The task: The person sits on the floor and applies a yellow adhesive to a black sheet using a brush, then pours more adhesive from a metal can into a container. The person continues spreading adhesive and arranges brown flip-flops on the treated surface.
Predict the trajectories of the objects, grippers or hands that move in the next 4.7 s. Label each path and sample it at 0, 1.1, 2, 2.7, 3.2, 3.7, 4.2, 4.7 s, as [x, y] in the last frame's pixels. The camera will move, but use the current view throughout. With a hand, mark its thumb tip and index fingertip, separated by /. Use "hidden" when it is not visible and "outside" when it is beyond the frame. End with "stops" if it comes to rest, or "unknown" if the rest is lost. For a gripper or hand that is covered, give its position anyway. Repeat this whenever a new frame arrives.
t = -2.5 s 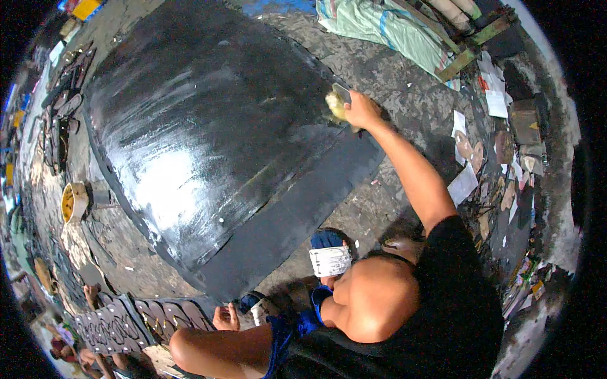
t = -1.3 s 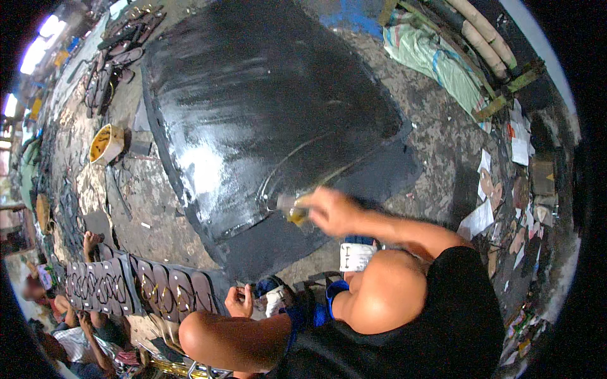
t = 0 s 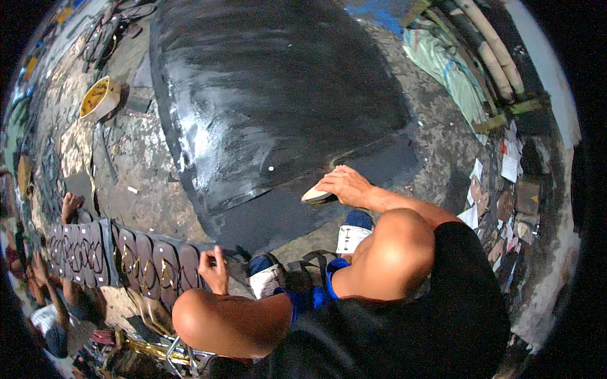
glue-coated black sheet: [275, 99] [275, 99] [275, 99] [267, 88] [259, 45] outside hidden hidden
small glue spreader: [319, 193] [336, 187] [419, 156] hidden hidden hidden hidden hidden
left hand: [216, 249]/[218, 257] [202, 226]/[192, 219] [194, 224]/[186, 218] [212, 221]/[200, 211] [192, 194]/[197, 201] unknown
right hand: [334, 191]/[318, 188] [360, 187]/[341, 180] [430, 145]/[436, 139] [420, 113]/[421, 120] [402, 77]/[408, 87] unknown

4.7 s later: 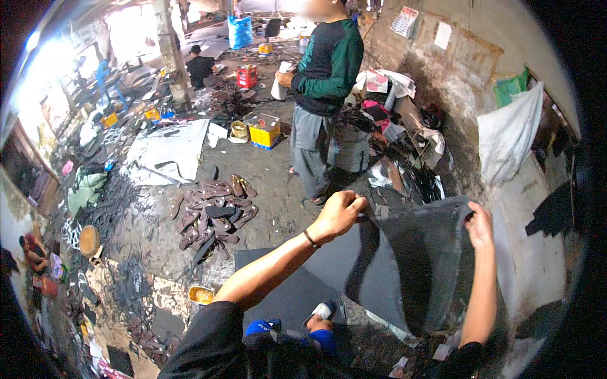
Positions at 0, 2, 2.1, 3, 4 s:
glue-coated black sheet: [413, 265] [429, 94] [411, 99] [354, 135] [354, 135]
left hand: [364, 199]/[361, 208] [389, 24]/[387, 21] [379, 22]/[377, 20] [338, 239]/[339, 244] [307, 304]/[318, 302]

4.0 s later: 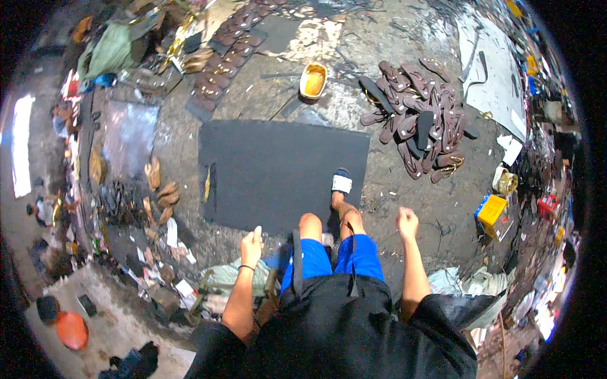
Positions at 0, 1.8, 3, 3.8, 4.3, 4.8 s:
white plastic glue tub: [313, 81] [457, 177] [479, 182] stops
yellow metal adhesive can: [493, 216] [493, 216] [493, 216] [494, 223] [492, 223] [505, 225]
black square rubber scraper: hidden [516, 215] [516, 215] [515, 227] [515, 231] [517, 222]
small round can cap: hidden hidden [507, 239] [512, 232] [512, 235] [516, 229]
left hand: [264, 226]/[264, 238] [453, 178]/[451, 176] [495, 209]/[496, 203] [516, 221]/[517, 218] [511, 229]/[512, 225] [516, 223]/[516, 218]
right hand: [404, 215]/[403, 217] [456, 254]/[455, 254] [469, 258]/[466, 258] [490, 247]/[491, 239] [487, 245]/[488, 239] [499, 239]/[500, 236]

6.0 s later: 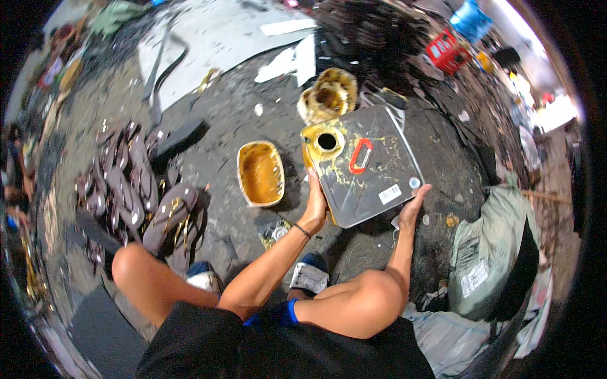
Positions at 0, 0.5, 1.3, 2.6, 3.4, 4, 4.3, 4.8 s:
yellow metal adhesive can: [363, 166] [276, 176] [202, 182] [102, 218] [105, 213] [104, 209] [127, 200] [336, 177]
left hand: [308, 168]/[325, 164] [274, 190]/[304, 175] [275, 198]/[303, 183] unknown
right hand: [427, 185]/[413, 173] [297, 203]/[306, 122] [212, 214]/[195, 146] [186, 225]/[159, 160] [191, 222]/[163, 158] [188, 224]/[164, 160] [222, 216]/[197, 141] [424, 158]/[414, 150]

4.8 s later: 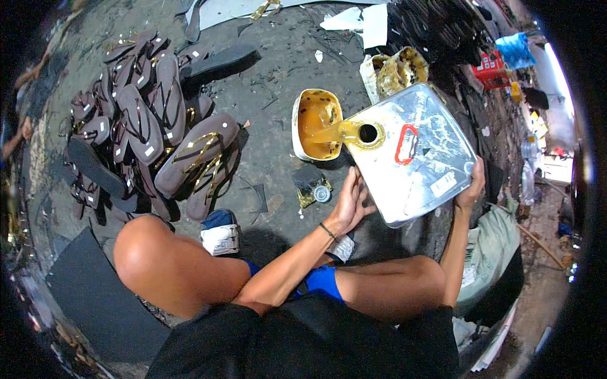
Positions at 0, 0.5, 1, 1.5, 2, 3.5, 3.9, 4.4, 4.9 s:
yellow metal adhesive can: [410, 154] [428, 161] [431, 163] [430, 160] [428, 159] [432, 164] stops
black square rubber scraper: [310, 185] [309, 195] [336, 105] [349, 121] [367, 81] [350, 59] [340, 120] outside [409, 80]
small round can cap: [322, 193] [322, 193] [356, 114] [359, 128] [404, 98] hidden hidden hidden hidden
left hand: [350, 166]/[368, 166] [298, 194]/[293, 184] [322, 118]/[315, 104] [340, 131]/[336, 116] [349, 86]/[336, 68] [317, 46]/[336, 38] [328, 109]/[339, 104] unknown
right hand: [477, 164]/[469, 153] [474, 167]/[463, 157] [473, 174]/[464, 164] [474, 173]/[463, 165] [474, 174]/[464, 169] stops

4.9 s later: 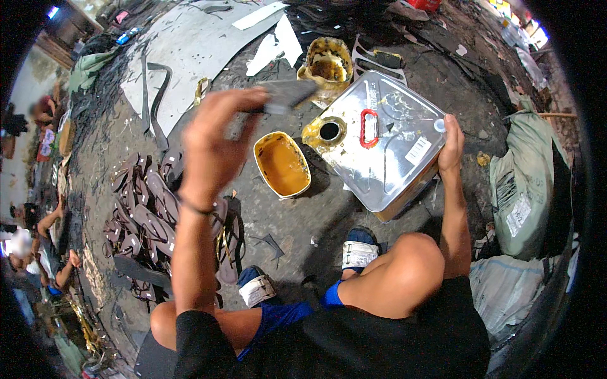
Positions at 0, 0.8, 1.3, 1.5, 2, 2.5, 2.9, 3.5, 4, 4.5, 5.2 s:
white plastic glue tub: [282, 165] [269, 176] [106, 304] outside hidden hidden hidden hidden outside outside outside
yellow metal adhesive can: [377, 142] [400, 177] [388, 196] [388, 196] hidden hidden hidden hidden hidden hidden hidden
black square rubber scraper: [283, 95] [388, 161] [388, 161] [388, 161] hidden hidden hidden hidden hidden hidden hidden
left hand: [255, 115]/[262, 97] [255, 191]/[251, 190] [157, 333]/[157, 326] outside unknown
right hand: [450, 116]/[437, 119] [463, 161]/[460, 153] [454, 142]/[450, 142] [284, 88]/[297, 104] [83, 300]/[91, 291] [78, 306]/[77, 302] [79, 367]/[82, 362] [106, 372]/[107, 368] outside outside outside

